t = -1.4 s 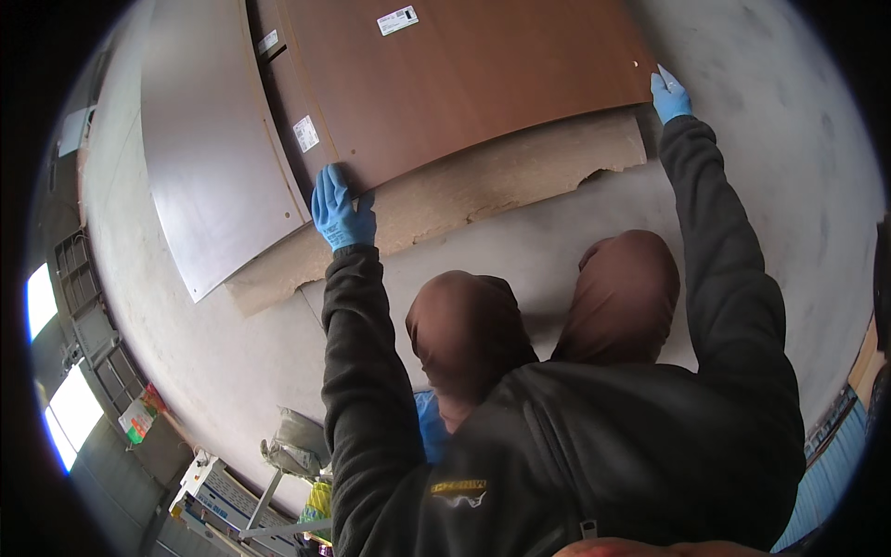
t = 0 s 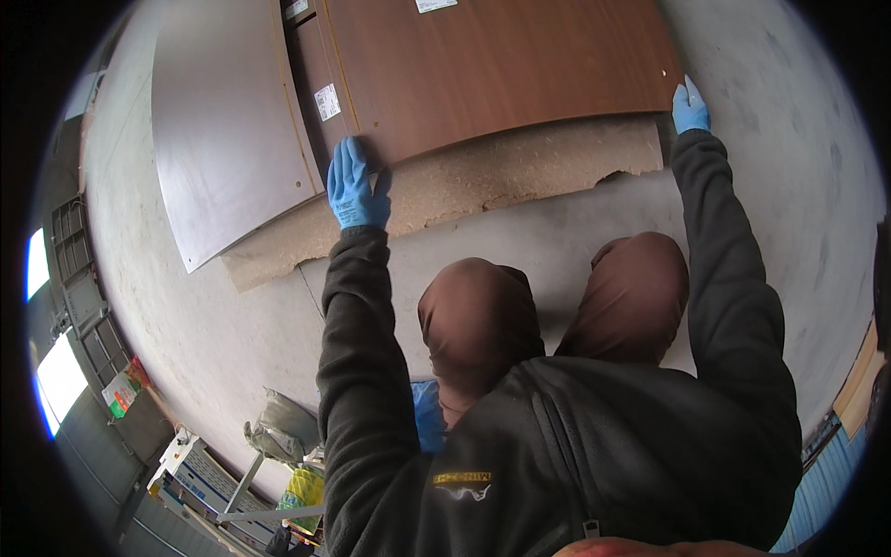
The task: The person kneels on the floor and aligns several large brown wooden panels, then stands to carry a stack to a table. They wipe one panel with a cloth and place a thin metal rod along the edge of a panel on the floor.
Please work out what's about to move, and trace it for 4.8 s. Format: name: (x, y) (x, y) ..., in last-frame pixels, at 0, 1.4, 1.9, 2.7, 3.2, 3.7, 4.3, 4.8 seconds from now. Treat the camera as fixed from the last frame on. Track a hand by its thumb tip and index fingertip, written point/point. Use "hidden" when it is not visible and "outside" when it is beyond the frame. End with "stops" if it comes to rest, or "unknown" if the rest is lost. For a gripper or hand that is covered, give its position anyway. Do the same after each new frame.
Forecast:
wide brown wooden panel: (480, 35) outside (480, 11) outside (483, 8) (485, 11) (478, 11) (480, 22)

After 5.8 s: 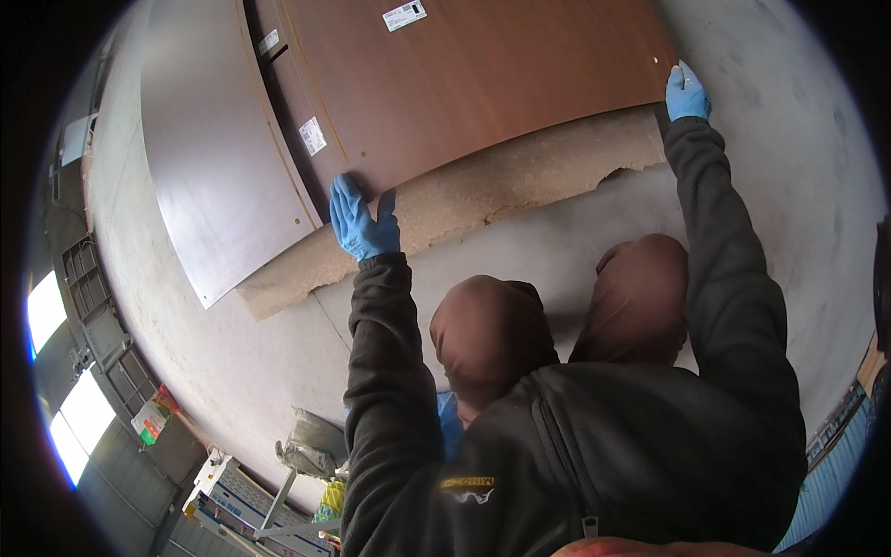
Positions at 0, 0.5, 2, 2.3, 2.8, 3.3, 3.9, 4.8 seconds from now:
wide brown wooden panel: (452, 35) (453, 30) (445, 45) (443, 23) outside outside (432, 16) outside
left hand: (388, 189)/(342, 175) (388, 191)/(343, 177) (384, 194)/(346, 178) (378, 196)/(345, 180) stops
right hand: (672, 65)/(678, 60) (672, 66)/(678, 60) (545, 126)/(540, 87) (539, 129)/(533, 84) (669, 85)/(689, 75) (670, 85)/(677, 84) stops

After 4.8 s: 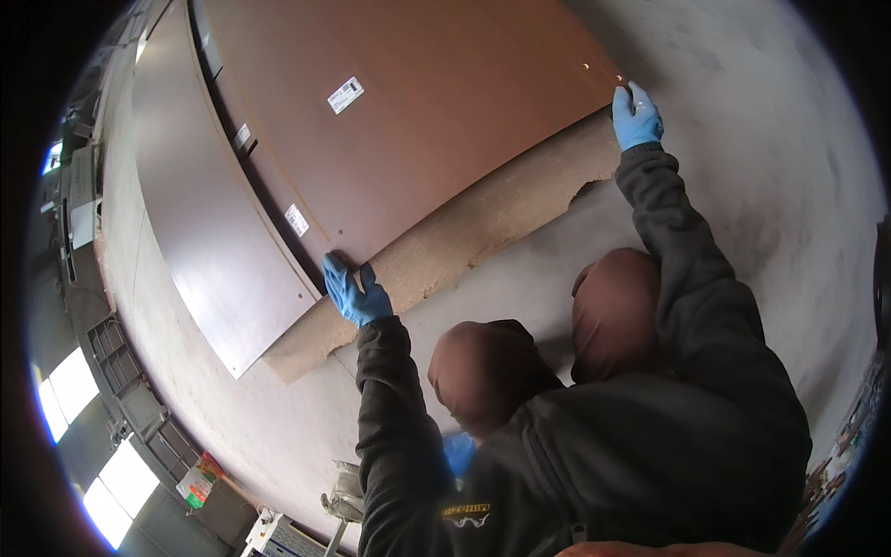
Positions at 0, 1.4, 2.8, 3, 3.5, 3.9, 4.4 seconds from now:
wide brown wooden panel: (376, 56) (343, 6) (343, 6) (343, 6) (372, 26) outside outside
left hand: (363, 265)/(332, 256) (413, 330)/(389, 292) (431, 292)/(403, 303) (369, 263)/(342, 283) (353, 248)/(345, 279) (469, 207)/(504, 228) (521, 158)/(569, 173)
right hand: (616, 88)/(627, 83) (675, 366)/(681, 367) (679, 90)/(672, 76) (616, 97)/(620, 87) (615, 108)/(622, 107) (626, 121)/(603, 158) (608, 125)/(585, 135)

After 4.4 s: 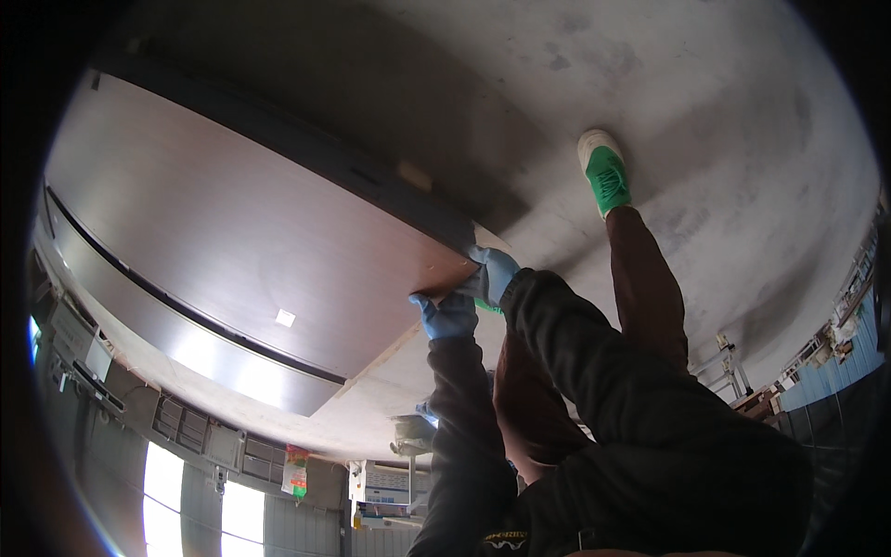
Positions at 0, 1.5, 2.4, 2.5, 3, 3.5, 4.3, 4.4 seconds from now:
wide brown wooden panel: (244, 230) (246, 231) (244, 238) (244, 240) (246, 239) (248, 243) (287, 226) (291, 227)
left hand: (410, 294)/(452, 274) (413, 298)/(448, 276) (419, 297)/(443, 269) (417, 297)/(442, 268) (429, 293)/(449, 268) (419, 295)/(447, 261) (427, 278)/(443, 247) (427, 277)/(444, 246)
right hand: (470, 243)/(455, 250) (475, 246)/(467, 248) (410, 196)/(387, 193) (411, 193)/(388, 193) (410, 195)/(388, 191) (482, 242)/(485, 259) (474, 218)/(493, 224) (471, 229)/(486, 231)

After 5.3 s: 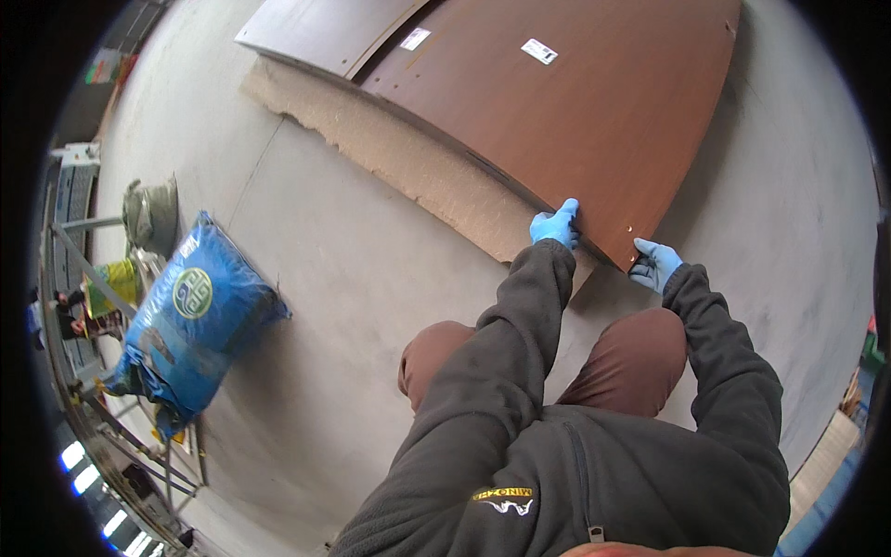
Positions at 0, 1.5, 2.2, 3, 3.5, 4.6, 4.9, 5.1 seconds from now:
wide brown wooden panel: (599, 63) (584, 41) (588, 55) (579, 77) (577, 84) (570, 110) stops
left hand: (573, 199)/(561, 213) (567, 195)/(559, 210) (426, 110)/(400, 101) (427, 110)/(411, 103) (423, 106)/(406, 100) stops
right hand: (636, 240)/(629, 248) (640, 240)/(629, 266) (644, 244)/(638, 245) stops

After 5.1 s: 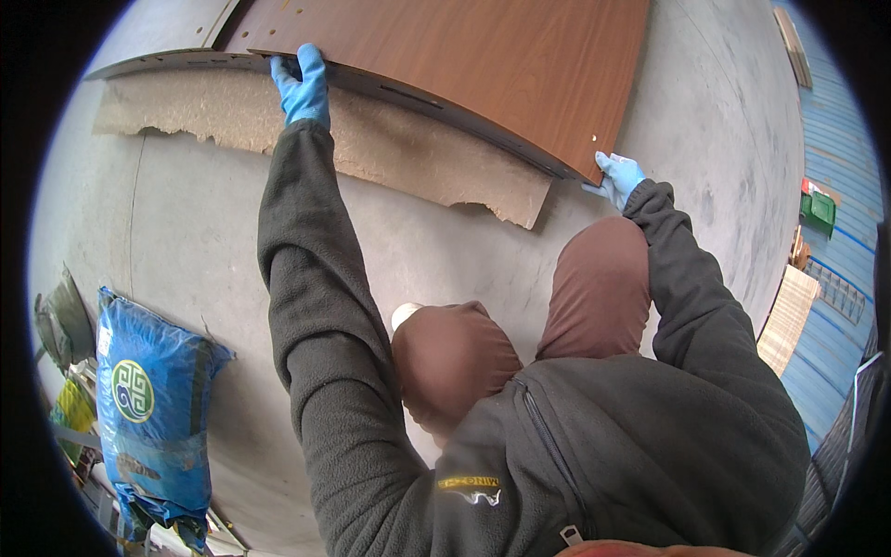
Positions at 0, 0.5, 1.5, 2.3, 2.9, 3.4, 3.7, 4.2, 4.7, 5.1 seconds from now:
wide brown wooden panel: (501, 21) (502, 21) outside (493, 10) (515, 19) (520, 14) (513, 15) outside outside outside
left hand: (311, 46)/(280, 56) (309, 46)/(280, 58) (313, 46)/(285, 55) (308, 46)/(278, 59) (311, 44)/(280, 53) (311, 42)/(276, 52) (308, 43)/(278, 55) (307, 51)/(278, 61) (304, 54)/(263, 63) (300, 58)/(264, 78)
right hand: (596, 151)/(588, 153) (596, 153)/(590, 157) (595, 153)/(588, 156) (581, 159)/(588, 159) (572, 175)/(587, 120) (573, 173)/(592, 121) (571, 170)/(587, 120) (573, 165)/(584, 119) (558, 185)/(575, 129) (560, 189)/(574, 134)

